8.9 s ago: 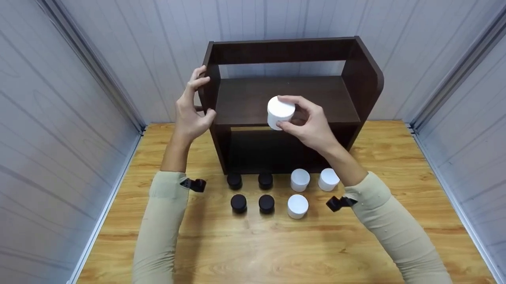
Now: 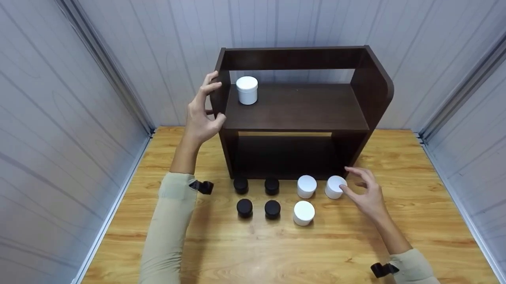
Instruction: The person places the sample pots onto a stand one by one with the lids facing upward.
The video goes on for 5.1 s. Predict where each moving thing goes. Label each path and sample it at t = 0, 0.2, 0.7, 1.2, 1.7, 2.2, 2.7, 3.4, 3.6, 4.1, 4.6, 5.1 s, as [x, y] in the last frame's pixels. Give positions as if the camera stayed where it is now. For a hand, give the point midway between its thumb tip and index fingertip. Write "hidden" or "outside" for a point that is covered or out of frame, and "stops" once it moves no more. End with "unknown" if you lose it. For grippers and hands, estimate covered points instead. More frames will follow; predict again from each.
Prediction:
white sample pot: [335, 187] [335, 187] [335, 187] [335, 187] [335, 187] [336, 187] [336, 187] [337, 182] [337, 180] [337, 176] [330, 172] [319, 167]
right hand: [341, 176] [340, 180] [336, 185] [337, 186] [335, 188] [335, 189] [336, 188] [338, 183] [338, 182] [337, 178] [330, 173] [320, 169]

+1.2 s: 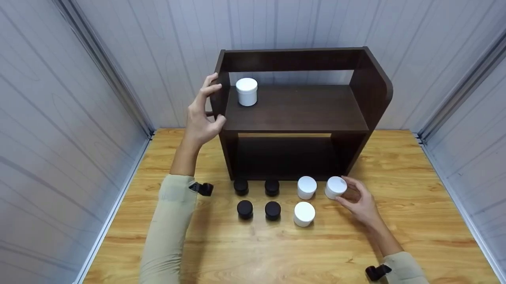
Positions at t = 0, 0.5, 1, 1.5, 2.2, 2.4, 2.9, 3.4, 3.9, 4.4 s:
white sample pot: [336, 188] [335, 188] [336, 188] [336, 188] [337, 183] [337, 181] [337, 177] [330, 173] [319, 168] [309, 160]
right hand: [337, 187] [335, 189] [335, 189] [336, 189] [338, 183] [338, 183] [337, 178] [330, 174] [321, 170] [309, 162]

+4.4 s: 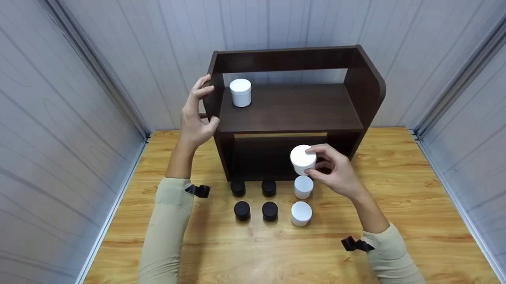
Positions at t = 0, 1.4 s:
white sample pot: [304, 160] [267, 115]
right hand: [304, 162] [267, 115]

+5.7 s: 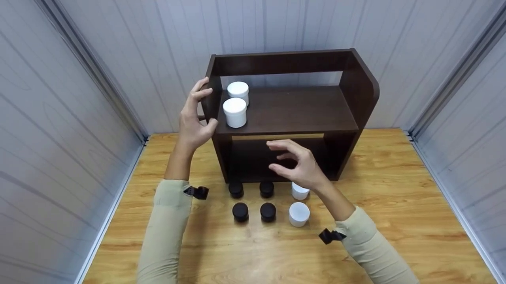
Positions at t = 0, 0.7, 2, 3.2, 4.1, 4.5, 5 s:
white sample pot: [299, 215] [299, 215] [299, 215] [298, 213] [298, 204] [300, 193] [301, 171]
right hand: [267, 155] [291, 172] [308, 206] [298, 215] [298, 204] [299, 193] [300, 173]

